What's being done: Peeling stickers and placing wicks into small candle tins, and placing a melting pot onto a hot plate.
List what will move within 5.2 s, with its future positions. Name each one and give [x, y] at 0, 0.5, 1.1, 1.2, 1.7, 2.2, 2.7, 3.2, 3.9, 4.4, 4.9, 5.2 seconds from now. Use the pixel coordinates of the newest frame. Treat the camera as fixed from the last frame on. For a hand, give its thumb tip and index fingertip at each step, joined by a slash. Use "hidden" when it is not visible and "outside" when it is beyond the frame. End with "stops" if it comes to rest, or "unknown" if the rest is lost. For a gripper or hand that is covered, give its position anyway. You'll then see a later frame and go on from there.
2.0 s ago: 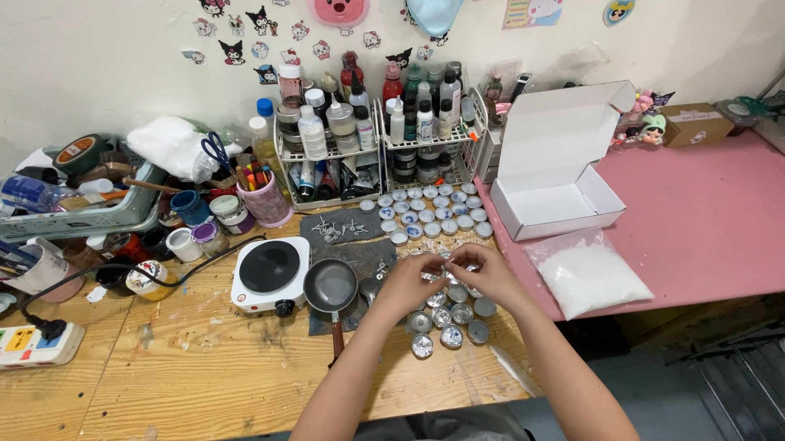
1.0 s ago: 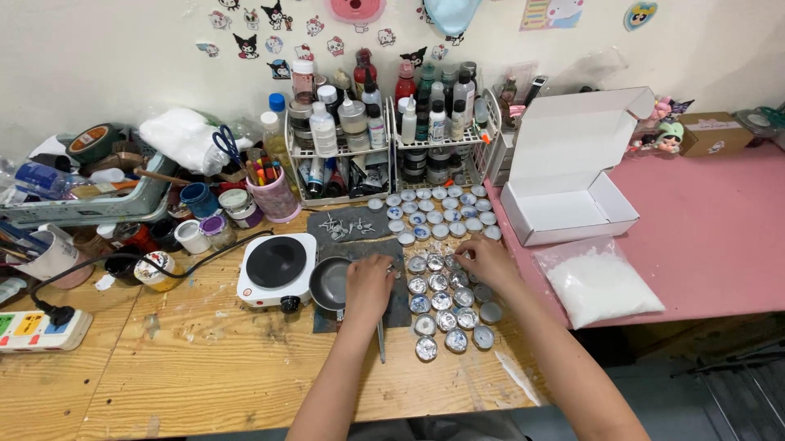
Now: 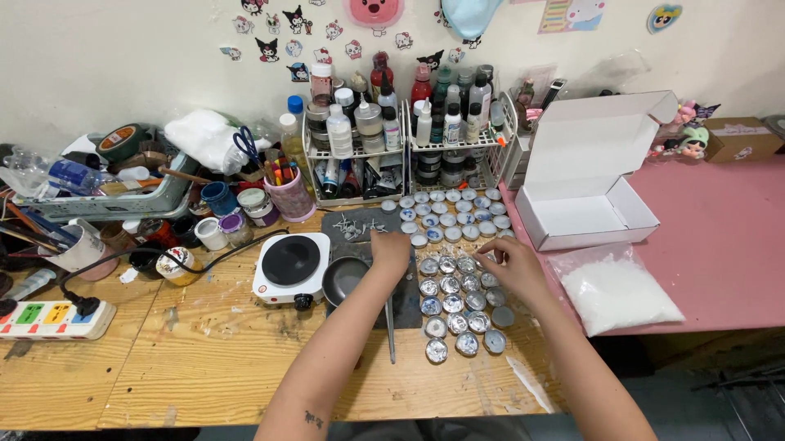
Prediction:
small candle wick with metal base: [473, 256] [471, 259] [456, 281] [463, 284] [453, 296] [451, 295] [444, 299] [449, 297] stops
left hand: [398, 248]/[400, 250] [384, 241]/[384, 241] [461, 281]/[454, 277] [461, 280]/[453, 277] [439, 328]/[438, 326] [438, 322]/[435, 310] [449, 310]/[444, 300] [432, 304]/[427, 288] [424, 306]/[419, 292] [410, 300]/[406, 288] [412, 275]/[409, 265] [408, 261]/[409, 264]
right hand: [476, 259]/[483, 255] [473, 266]/[475, 259] [468, 292]/[464, 284] [477, 295]/[473, 287] [458, 299]/[456, 292] [456, 298]/[457, 294] [456, 304]/[449, 297] [453, 299]/[459, 294] [451, 301]/[456, 296] [452, 296]/[456, 289] [471, 288]/[471, 279] [468, 302]/[469, 296]

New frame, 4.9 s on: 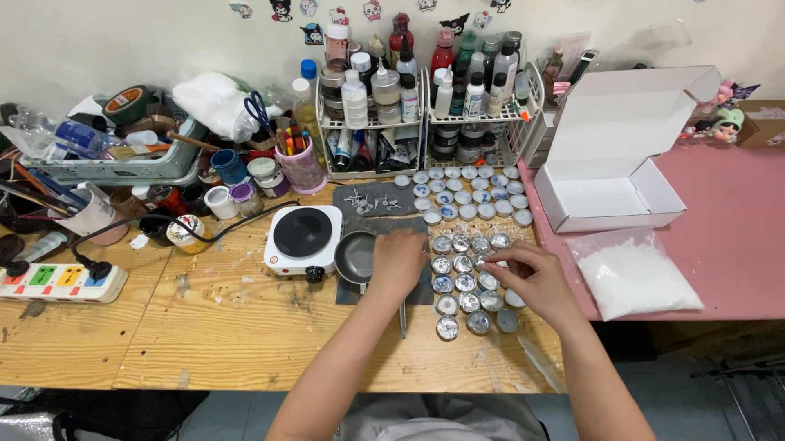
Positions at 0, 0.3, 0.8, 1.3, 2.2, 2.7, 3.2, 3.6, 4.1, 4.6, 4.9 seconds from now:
small candle wick with metal base: [424, 249] [428, 243] [443, 269] [463, 351] [457, 359] [458, 361] [465, 361] [471, 358] [511, 269] [507, 275] [507, 275]
left hand: [425, 257]/[422, 247] [419, 242]/[420, 246] [444, 276]/[438, 272] [458, 352]/[455, 344] [456, 348]/[458, 350] [453, 354]/[467, 360] [454, 356]/[459, 353] [461, 361]/[466, 353] [430, 336]/[444, 338] [425, 337]/[438, 338] [423, 337]/[436, 339]
right hand: [488, 272]/[487, 263] [483, 286]/[484, 280] [472, 305]/[472, 283] [469, 363]/[465, 349] [462, 368]/[464, 357] [460, 371]/[466, 361] [471, 369]/[477, 360] [479, 366]/[481, 358] [515, 275]/[520, 270] [510, 280]/[512, 274] [511, 280]/[516, 275]

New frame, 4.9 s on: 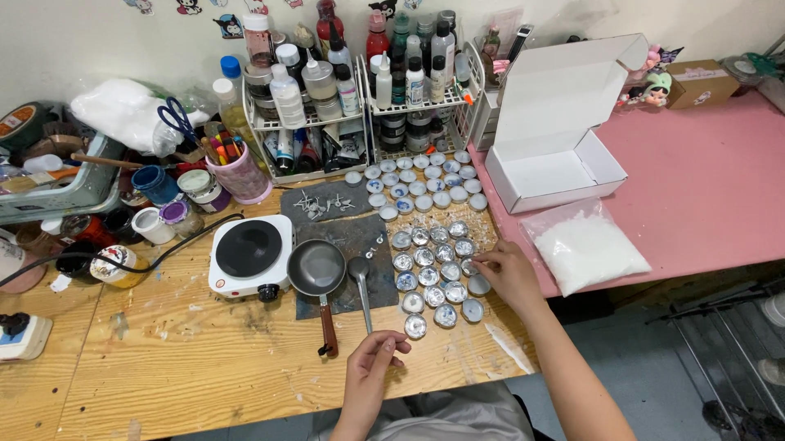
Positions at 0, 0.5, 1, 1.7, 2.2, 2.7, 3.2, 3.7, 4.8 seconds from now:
small candle wick with metal base: hidden hidden hidden hidden [393, 222] [450, 297] [448, 298] hidden hidden
small candle wick with metal base: hidden hidden hidden hidden hidden hidden hidden [375, 242] [452, 298]
left hand: [391, 340]/[404, 340] [391, 340]/[405, 340] [391, 342]/[405, 341] [378, 238]/[380, 239] [383, 230]/[386, 232] [439, 311]/[445, 311] [436, 314]/[445, 316] [370, 239]/[374, 232] [454, 302]/[457, 292]
right hand: [474, 267]/[478, 261] [476, 268]/[480, 260] [476, 266]/[481, 259] [470, 271]/[468, 262] [523, 276]/[516, 270] [517, 300]/[509, 296] [517, 302]/[511, 297] [531, 301]/[522, 299] [459, 307]/[456, 293]

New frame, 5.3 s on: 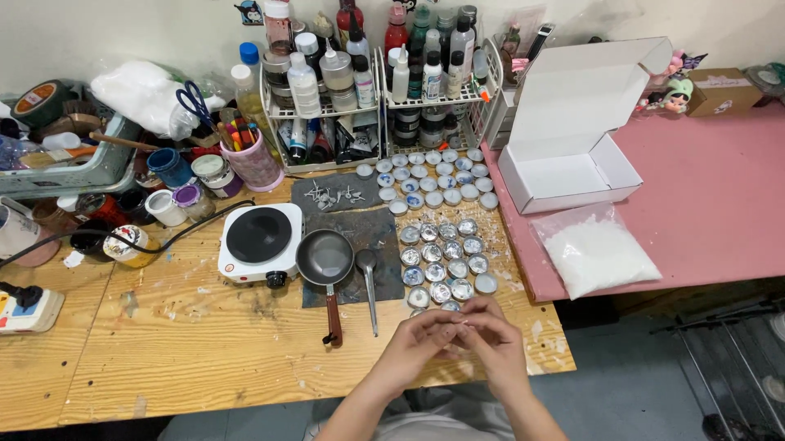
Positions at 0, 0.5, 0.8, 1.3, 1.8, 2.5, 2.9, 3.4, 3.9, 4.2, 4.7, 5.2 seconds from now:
small candle wick with metal base: [457, 321] [454, 316] [463, 251] [451, 249] stops
left hand: [451, 331]/[462, 322] [444, 322]/[449, 311] [408, 301]/[415, 288] [392, 311]/[401, 299] [385, 308]/[391, 296] [345, 184]/[345, 180] [340, 188]/[338, 187] [336, 193]/[337, 192] [333, 187]/[332, 188] [332, 191]/[331, 187] stops
right hand: [459, 331]/[457, 322] [465, 320]/[463, 311] [471, 255]/[473, 248] [456, 253]/[461, 247] [458, 249]/[462, 243] [498, 251]/[503, 237] [522, 264]/[522, 251] [470, 262]/[471, 247] [353, 216]/[348, 206] [350, 203]/[347, 186] [349, 210]/[349, 199] [347, 209]/[346, 200]

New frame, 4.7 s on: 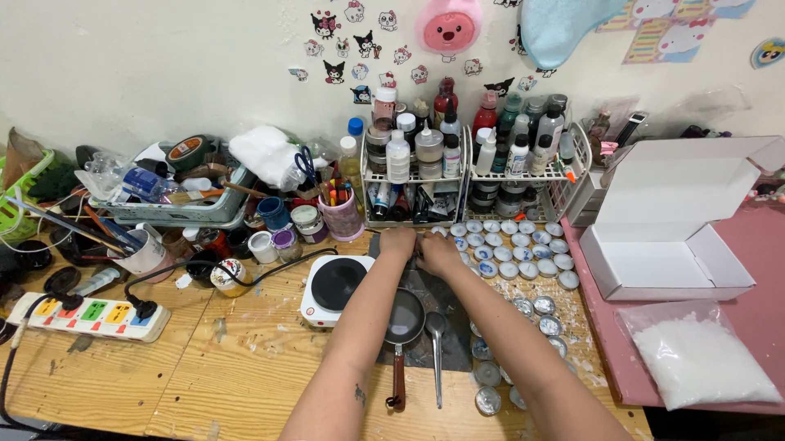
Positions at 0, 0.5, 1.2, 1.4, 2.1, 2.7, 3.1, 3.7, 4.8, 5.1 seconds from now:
small candle wick with metal base: hidden hidden [450, 252] [482, 293] [510, 418] [520, 408] [551, 343] [528, 342] hidden hidden
left hand: [407, 240]/[405, 239] [405, 244]/[404, 241] [449, 254]/[446, 243] [482, 301]/[483, 290] [507, 419]/[515, 417] [511, 412]/[514, 401] [489, 397]/[500, 390] [476, 396]/[487, 389] [396, 242]/[394, 236] [393, 237]/[392, 235]
right hand: [421, 262]/[422, 251] [419, 261]/[420, 252] [454, 266]/[451, 254] [484, 311]/[481, 296] [513, 439]/[512, 407] [529, 421]/[528, 413] [558, 352]/[558, 343] [533, 348]/[534, 342] [485, 310]/[482, 296] [422, 272]/[414, 260]

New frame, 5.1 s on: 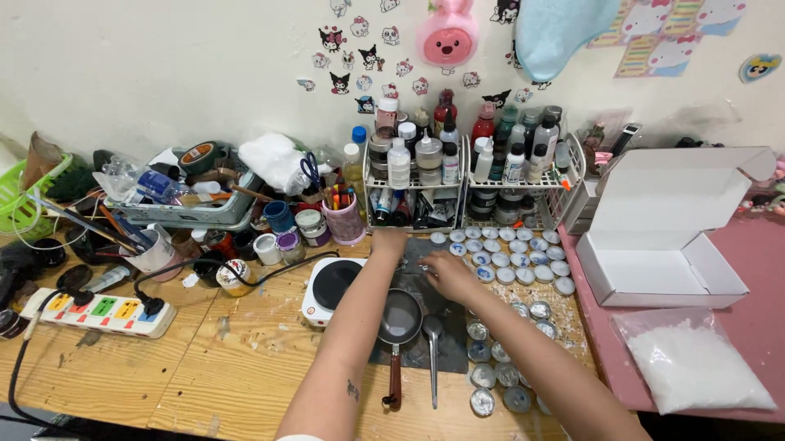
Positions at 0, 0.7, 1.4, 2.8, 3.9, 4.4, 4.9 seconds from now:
small candle wick with metal base: hidden hidden [427, 262] [521, 397] [546, 298] [544, 301] hidden
left hand: [398, 241]/[397, 239] [399, 251]/[401, 247] [412, 242]/[411, 242] [516, 408]/[519, 390] [493, 412]/[497, 400] [478, 395]/[483, 381] [405, 246]/[407, 238]
right hand: [426, 274]/[419, 262] [416, 274]/[412, 262] [432, 265]/[432, 265] [537, 406]/[536, 396] [546, 301]/[552, 297] [564, 295]/[568, 290] [458, 271]/[459, 263]

